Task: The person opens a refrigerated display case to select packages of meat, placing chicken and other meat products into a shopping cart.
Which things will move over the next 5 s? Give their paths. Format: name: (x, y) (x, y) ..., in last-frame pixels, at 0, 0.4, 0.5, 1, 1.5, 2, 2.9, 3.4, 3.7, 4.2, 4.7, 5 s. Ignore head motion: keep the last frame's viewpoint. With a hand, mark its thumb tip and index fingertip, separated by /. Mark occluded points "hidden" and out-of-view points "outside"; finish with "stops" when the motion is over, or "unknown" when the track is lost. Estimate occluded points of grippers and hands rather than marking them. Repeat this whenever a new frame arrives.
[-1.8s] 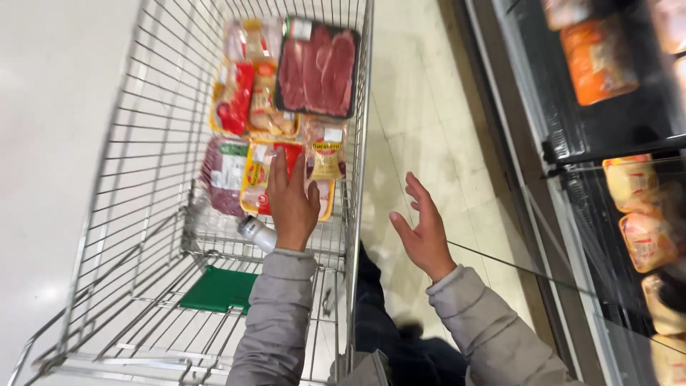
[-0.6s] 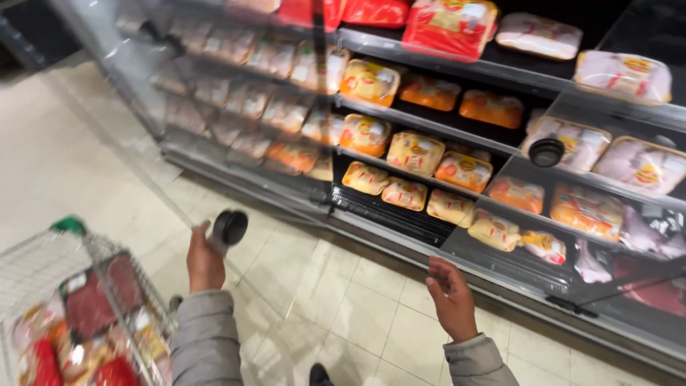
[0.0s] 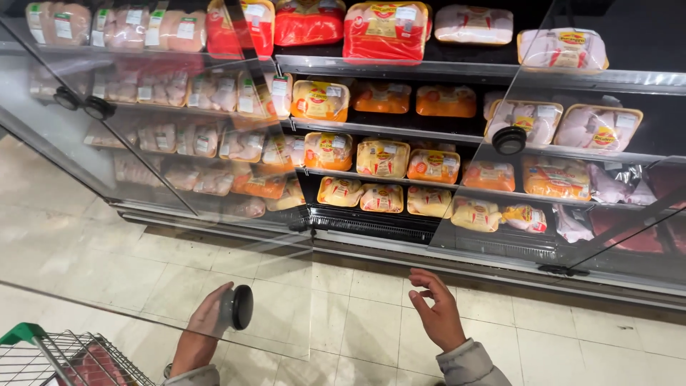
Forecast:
glass fridge door with black knob: (193, 177) (206, 169) (223, 161) (327, 133) (353, 113) (351, 102) (351, 110) stops
glass fridge door with black knob: (579, 145) (579, 145) (579, 145) (579, 145) (579, 145) (579, 145) (579, 145) (579, 145) (579, 145) (579, 145) (605, 120) (617, 125)
left hand: (219, 299)/(231, 285) (312, 299)/(307, 275) (338, 290)/(331, 269) (446, 219)/(425, 212) (485, 156)/(464, 163) (487, 133)/(456, 139) (487, 155)/(460, 155) (434, 258)/(439, 253) (436, 246)/(436, 244) (433, 242)/(431, 240) (427, 243)/(426, 240) (442, 243)/(440, 240)
right hand: (413, 291)/(410, 279) (468, 265)/(461, 256) (488, 257)/(480, 249) (543, 244)/(534, 238) (571, 228)/(563, 219) (558, 212)/(552, 205) (555, 211)/(549, 204) (534, 214)/(529, 208) (531, 209)/(525, 203) (521, 145)/(522, 130) (509, 143)/(510, 146) (525, 164)/(526, 167)

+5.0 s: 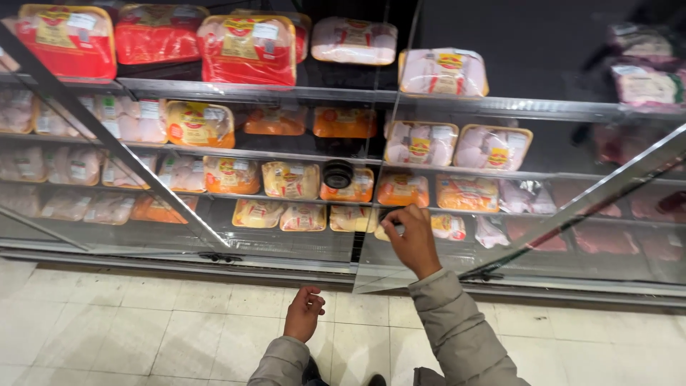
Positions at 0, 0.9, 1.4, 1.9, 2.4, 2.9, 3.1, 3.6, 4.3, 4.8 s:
glass fridge door with black knob: (509, 145) (545, 195) (613, 261) outside outside outside outside outside outside outside
left hand: (319, 299)/(320, 295) (302, 353)/(304, 346) (307, 385)/(310, 378) outside outside outside outside outside outside outside
right hand: (385, 222)/(387, 223) (403, 305)/(419, 305) (434, 380)/(467, 384) outside outside outside outside outside outside outside

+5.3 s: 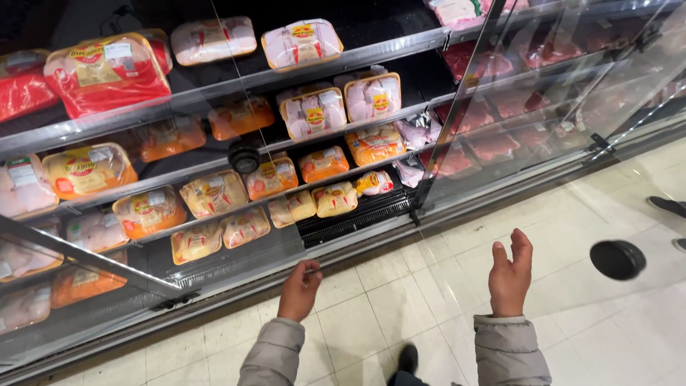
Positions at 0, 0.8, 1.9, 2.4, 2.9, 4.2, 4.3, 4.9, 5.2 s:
vacuum bag of veal with green and white label: (456, 11) (456, 11) (453, 5) (456, 5) (455, 5) (412, 7) (406, 6) (358, 9) (358, 12)
left hand: (319, 273)/(319, 267) (368, 75)/(364, 67) outside outside outside outside outside (344, 2)/outside (344, 3)/outside
right hand: (500, 243)/(516, 230) (477, 69)/(485, 55) (448, 4)/outside (446, 1)/outside outside outside outside (368, 11)/outside (369, 16)/outside

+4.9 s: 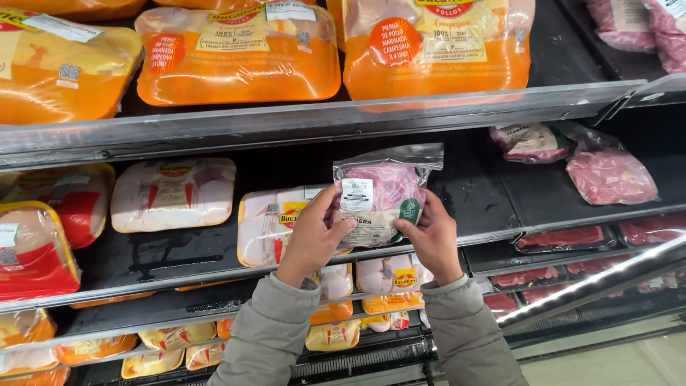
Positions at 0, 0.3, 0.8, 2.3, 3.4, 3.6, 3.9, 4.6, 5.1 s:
vacuum bag of veal with green and white label: (383, 197) (382, 200) (383, 200) (381, 203) (376, 204) (376, 207) (374, 208) (347, 221) (380, 287)
left hand: (353, 221)/(344, 184) (354, 222)/(343, 187) (353, 225)/(340, 188) (343, 202)/(341, 191) (349, 233)/(339, 199) (349, 237)/(338, 202) (347, 239)/(335, 204) (344, 269)/(318, 230) (347, 385)/(346, 317)
right hand: (395, 221)/(419, 189) (396, 225)/(418, 195) (397, 225)/(417, 198) (400, 222)/(422, 192) (399, 226)/(419, 196) (398, 226)/(419, 197) (396, 229)/(417, 199) (333, 298)/(372, 234) (402, 331)/(369, 285)

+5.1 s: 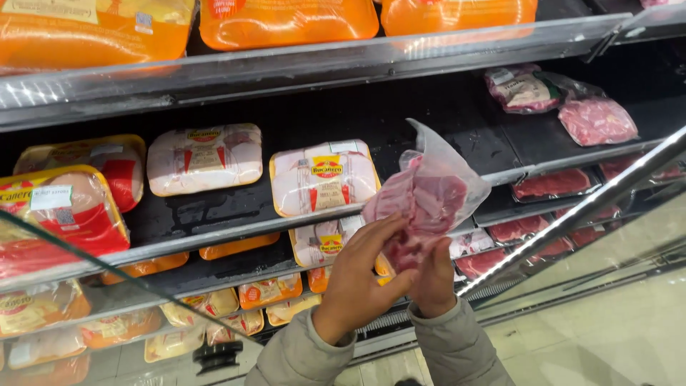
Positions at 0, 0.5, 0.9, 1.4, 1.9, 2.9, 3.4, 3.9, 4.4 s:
vacuum bag of veal with green and white label: (427, 198) (446, 279) (429, 318) outside outside outside outside outside outside
left hand: (413, 272)/(405, 219) (394, 324)/(364, 274) outside/(381, 358) outside outside outside outside outside outside
right hand: (446, 236)/(410, 208) (475, 283)/(423, 257) (445, 295)/(411, 279) (453, 367)/(414, 340) outside outside outside outside outside

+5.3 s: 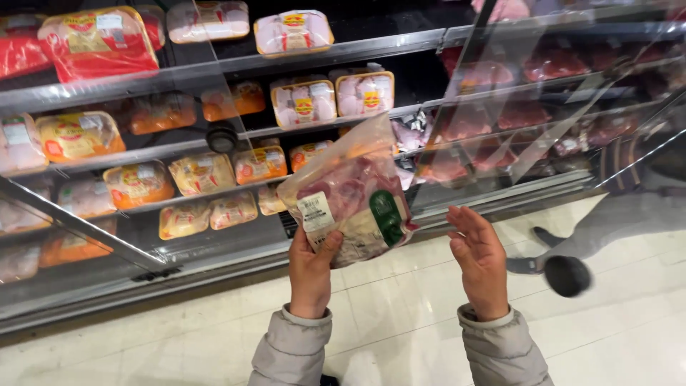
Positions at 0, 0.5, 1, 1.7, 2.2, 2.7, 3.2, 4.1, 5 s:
glass fridge door with black knob: (557, 161) (557, 161) (523, 142) (449, 120) (385, 114) (366, 93) (338, 66) (316, 62) (237, 153)
vacuum bag of veal with green and white label: (348, 195) (479, 289) (483, 342) (349, 320) (191, 264) (170, 202) (179, 154) (177, 155) (57, 343)
left hand: (338, 233)/(321, 207) (474, 332)/(445, 298) outside/(453, 365) (346, 367)/(324, 348) (184, 305)/(168, 291) (166, 234)/(150, 225) (181, 180)/(165, 175) (180, 179)/(164, 176) (76, 380)/outside
right hand: (455, 240)/(462, 211) outside/(677, 354) (595, 294)/(597, 276) (442, 281)/(448, 257) (331, 226)/(335, 205) (299, 172)/(293, 158) (281, 145)/(273, 128) (268, 142)/(266, 120) (126, 321)/(82, 288)

